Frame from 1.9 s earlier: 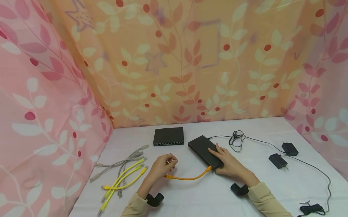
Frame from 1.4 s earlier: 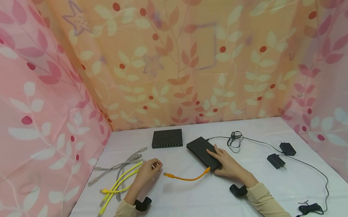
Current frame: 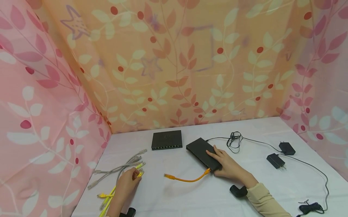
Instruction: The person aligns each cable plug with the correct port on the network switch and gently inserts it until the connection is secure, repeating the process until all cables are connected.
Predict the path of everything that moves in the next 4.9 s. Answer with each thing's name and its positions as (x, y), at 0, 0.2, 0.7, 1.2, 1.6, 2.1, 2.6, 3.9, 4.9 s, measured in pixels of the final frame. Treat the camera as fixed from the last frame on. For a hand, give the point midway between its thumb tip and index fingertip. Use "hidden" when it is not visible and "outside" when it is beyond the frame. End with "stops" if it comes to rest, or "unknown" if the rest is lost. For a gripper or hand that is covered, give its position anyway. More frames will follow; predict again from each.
short yellow ethernet cable: (121, 191) (122, 190) (125, 187) (133, 182) (140, 180) (148, 180) (156, 179) (176, 179) (182, 177)
left hand: (139, 178) (139, 176) (142, 173) (149, 169) (156, 169) (164, 170) (173, 170) (194, 170) (200, 168)

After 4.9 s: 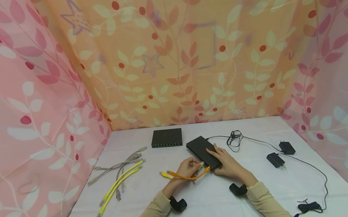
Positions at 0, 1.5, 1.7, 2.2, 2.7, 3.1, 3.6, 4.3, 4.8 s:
left hand: (200, 166) (202, 164) (202, 164) (195, 164) (184, 162) (177, 162) (166, 163) (144, 166) (136, 171)

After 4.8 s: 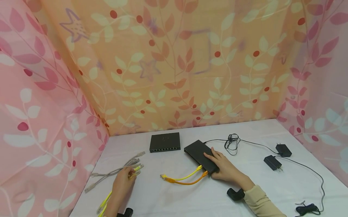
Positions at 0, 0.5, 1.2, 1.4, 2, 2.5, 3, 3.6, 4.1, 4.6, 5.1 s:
long yellow ethernet cable: (114, 192) (115, 192) (123, 190) (128, 189) (143, 188) (152, 186) (161, 185) (170, 184) (174, 184) stops
left hand: (134, 175) (134, 174) (144, 169) (149, 169) (163, 167) (172, 167) (181, 166) (189, 166) (192, 166) (194, 165) (195, 165)

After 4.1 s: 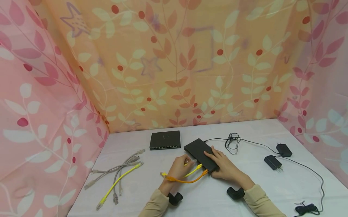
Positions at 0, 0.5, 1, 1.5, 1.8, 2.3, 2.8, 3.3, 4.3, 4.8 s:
left hand: (192, 164) (194, 164) (195, 163) (195, 163) (195, 163) (195, 162) (191, 163) (180, 162) (154, 164) (138, 167)

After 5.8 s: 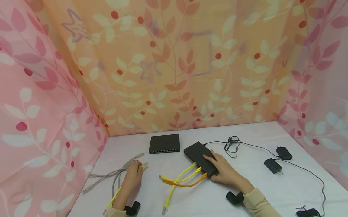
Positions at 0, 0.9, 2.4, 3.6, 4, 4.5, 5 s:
long yellow ethernet cable: (120, 187) (141, 182) (166, 180) (172, 183) (171, 183) (171, 182) (171, 180)
left hand: (141, 168) (161, 164) (186, 162) (189, 163) (190, 163) stops

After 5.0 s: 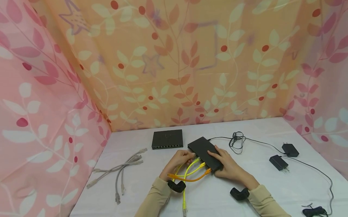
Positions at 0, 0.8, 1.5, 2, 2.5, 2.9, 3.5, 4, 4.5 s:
black network switch with power cord: (206, 153) (209, 152) (213, 150) (214, 150) (219, 148) (226, 144) (234, 141) (235, 136) (234, 132)
short yellow ethernet cable: (188, 175) (189, 171) (191, 166) (193, 166) (196, 163) (203, 157) (209, 152) (210, 145) (211, 140)
long yellow ethernet cable: (185, 180) (186, 176) (185, 170) (186, 170) (189, 166) (197, 158) (204, 152) (205, 145) (206, 140)
long yellow ethernet cable: (175, 177) (177, 173) (180, 167) (182, 165) (186, 160) (193, 154) (201, 149) (202, 142) (203, 137)
orange ethernet cable: (191, 180) (193, 177) (194, 172) (195, 173) (199, 171) (206, 166) (213, 160) (212, 152) (212, 147)
left hand: (194, 157) (197, 156) (199, 152) (198, 158) (199, 167) (205, 162) (211, 156) (211, 149) (210, 143)
right hand: (212, 163) (214, 162) (218, 159) (220, 159) (225, 156) (232, 153) (240, 149) (240, 144) (239, 139)

